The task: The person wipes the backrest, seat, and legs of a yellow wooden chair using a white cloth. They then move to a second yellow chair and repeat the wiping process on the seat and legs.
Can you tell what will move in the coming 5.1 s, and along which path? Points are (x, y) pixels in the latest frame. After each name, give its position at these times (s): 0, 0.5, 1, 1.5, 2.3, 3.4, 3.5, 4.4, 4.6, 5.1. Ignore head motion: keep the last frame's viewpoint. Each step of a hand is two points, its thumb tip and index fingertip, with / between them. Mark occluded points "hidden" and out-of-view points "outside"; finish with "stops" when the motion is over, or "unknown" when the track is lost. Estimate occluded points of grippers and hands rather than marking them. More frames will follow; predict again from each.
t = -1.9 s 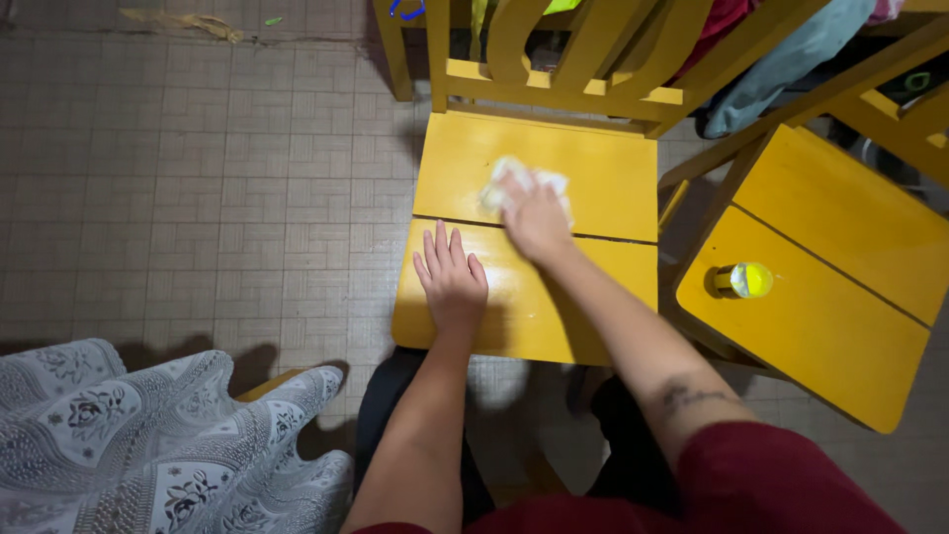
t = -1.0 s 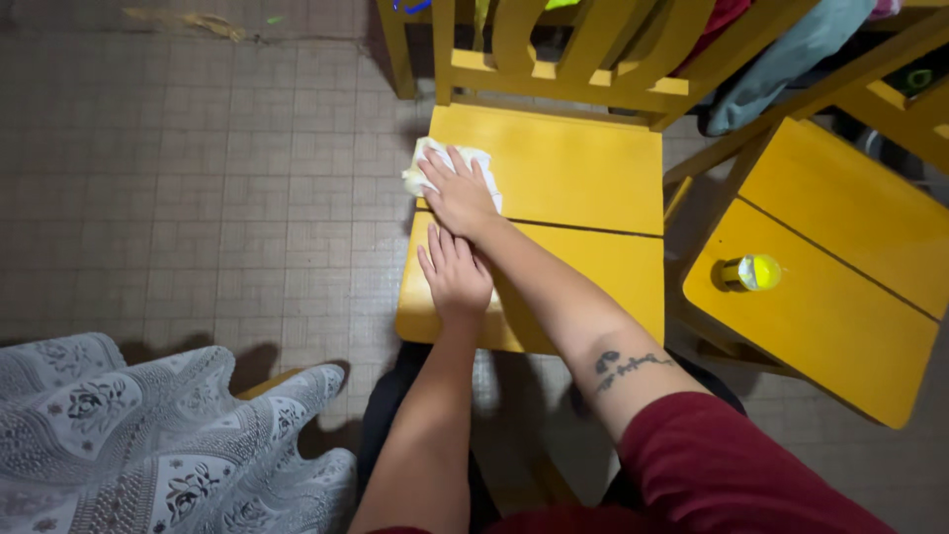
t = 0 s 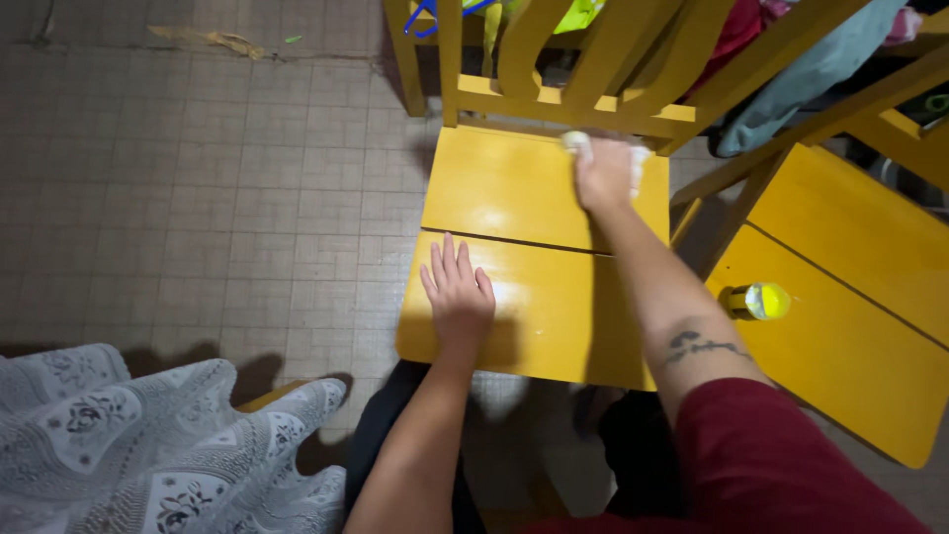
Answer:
white cloth: (605, 160) (515, 201) (590, 247) (550, 260) (557, 245) (633, 196) (618, 183) (465, 182) (473, 155) (563, 193)
right hand: (581, 147)/(582, 158) (493, 224)/(482, 198) (569, 257)/(583, 219) (523, 270)/(531, 236) (531, 260)/(530, 234) (600, 204)/(608, 173) (590, 182)/(599, 153) (444, 205)/(431, 178) (448, 178)/(443, 146) (538, 209)/(541, 175)

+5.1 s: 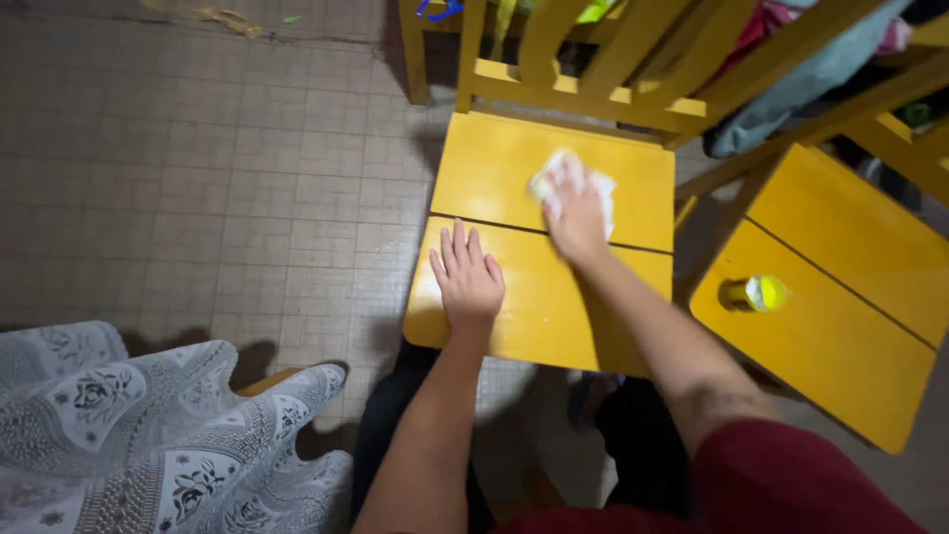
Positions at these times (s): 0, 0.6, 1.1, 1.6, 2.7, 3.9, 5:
white cloth: (574, 191) (587, 321) (641, 328) (562, 331) (565, 305) (628, 286) (610, 306)
left hand: (488, 258)/(470, 232) (521, 330)/(526, 316) (422, 290)/(397, 290) (395, 277)/(413, 310) (393, 278)/(420, 300) (509, 289)/(490, 256) (511, 284)/(493, 251)
right hand: (549, 206)/(553, 173) (633, 301)/(594, 286) (609, 325)/(625, 295) (540, 344)/(518, 314) (537, 320)/(526, 286) (595, 295)/(609, 261) (576, 317)/(581, 281)

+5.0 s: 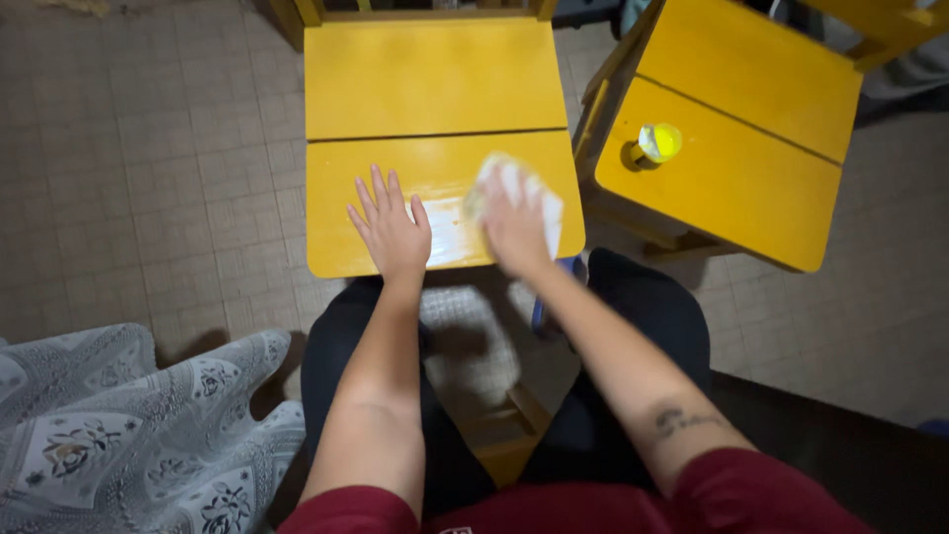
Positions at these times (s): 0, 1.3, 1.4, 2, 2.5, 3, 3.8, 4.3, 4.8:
white cloth: (515, 200) (555, 182) (554, 199) (542, 228) (535, 196) (376, 124) (382, 83) (548, 117) (550, 83)
left hand: (413, 200)/(389, 172) (418, 201)/(392, 175) (418, 204)/(391, 177) (417, 204)/(392, 178) (413, 198)/(393, 184) (393, 186)/(344, 158) stops
right hand: (485, 219)/(482, 184) (529, 192)/(539, 162) (526, 209)/(537, 177) (513, 244)/(509, 205) (506, 211)/(509, 173) (347, 141)/(337, 107) (352, 100)/(345, 62) (520, 120)/(535, 90) (536, 96)/(549, 70)

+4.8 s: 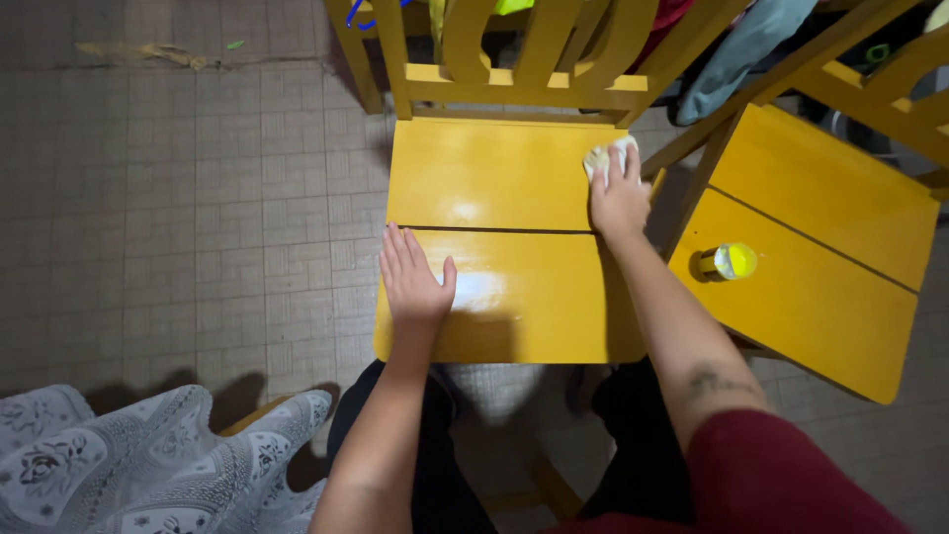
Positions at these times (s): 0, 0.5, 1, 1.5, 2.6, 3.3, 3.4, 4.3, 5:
white cloth: (612, 163) (564, 174) (445, 166) (491, 160) (576, 229) (599, 268) (599, 247) (624, 302) (607, 332)
left hand: (447, 260)/(403, 231) (444, 259)/(401, 229) (446, 257)/(401, 228) (446, 256)/(401, 227) (445, 253)/(400, 222) (444, 253)/(397, 222) (444, 253)/(398, 223) (461, 280)/(439, 244) (529, 371)/(552, 317)
right hand: (598, 175)/(612, 149) (542, 166)/(565, 139) (416, 187)/(412, 152) (463, 176)/(462, 141) (550, 245)/(549, 212) (564, 289)/(563, 250) (564, 262)/(571, 226) (598, 314)/(620, 283) (604, 305)/(620, 302)

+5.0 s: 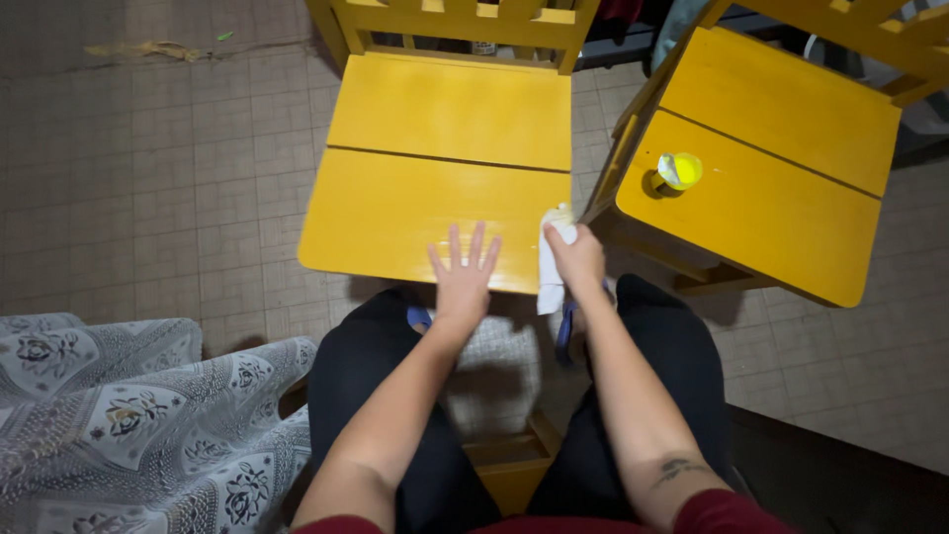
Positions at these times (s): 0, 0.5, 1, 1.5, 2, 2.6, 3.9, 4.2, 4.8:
white cloth: (556, 255) (523, 248) (512, 234) (497, 239) (503, 206) (479, 185) hidden hidden hidden
yellow wooden chair: (448, 160) (418, 146) (400, 149) (395, 151) (368, 147) (367, 148) (482, 49) (482, 44) (488, 37)
left hand: (484, 294)/(498, 237) (450, 283)/(455, 222) (440, 283)/(445, 220) (462, 286)/(476, 219) (423, 279)/(433, 212) (420, 279)/(432, 217) (553, 162)/(568, 116) (550, 158)/(569, 110) (379, 122)/(337, 112)
right hand: (548, 227)/(568, 228) (513, 223)/(535, 223) (501, 209)/(523, 205) (484, 214)/(509, 204) (513, 179)/(503, 180) (475, 137)/(444, 145) (577, 50)/(545, 47) (580, 53)/(550, 50) (591, 87)/(575, 86)

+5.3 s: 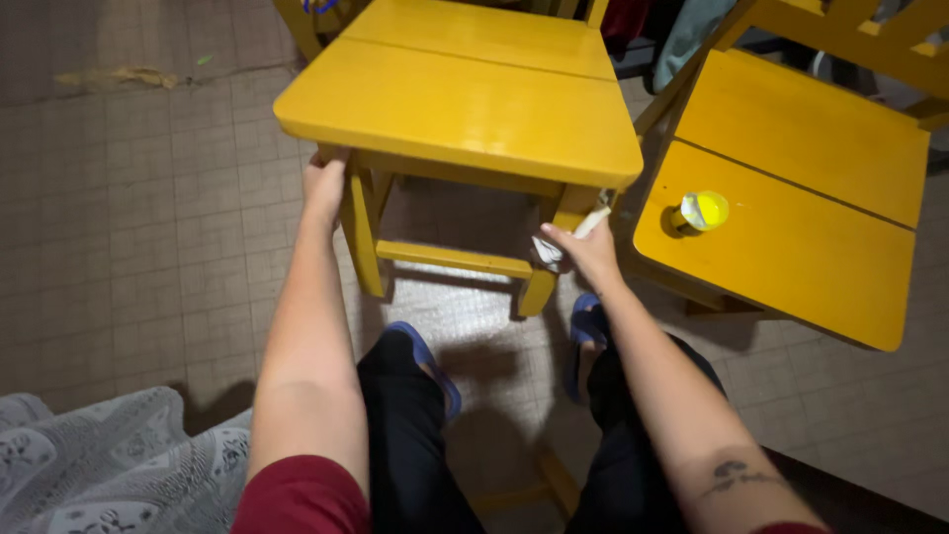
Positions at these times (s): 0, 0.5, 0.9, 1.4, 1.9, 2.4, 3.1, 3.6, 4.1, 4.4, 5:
white cloth: (571, 237) (592, 236) (601, 222) (603, 212) (609, 192) (604, 177) (666, 294) (695, 288) (700, 218) (709, 218) (740, 216)
yellow wooden chair: (477, 59) (468, 72) (458, 77) (449, 73) (452, 72) (457, 80) (458, 117) stops
left hand: (345, 144)/(339, 148) (347, 185)/(330, 175) (350, 193)/(332, 185) (344, 191)/(330, 186) (348, 174)/(338, 186) (346, 151)/(314, 170) (645, 319)/(625, 286) (668, 294)/(666, 269) (642, 264)/(632, 223) (650, 260)/(639, 219) (647, 257)/(636, 214)
right hand: (550, 230)/(575, 208) (573, 220)/(591, 187) (581, 205)/(600, 168) (580, 193)/(607, 158) (579, 172)/(602, 146) (576, 155)/(626, 125) (699, 300)/(691, 247) (713, 293)/(699, 263) (715, 236)/(702, 212) (690, 223)/(680, 216) (751, 202)/(729, 186)

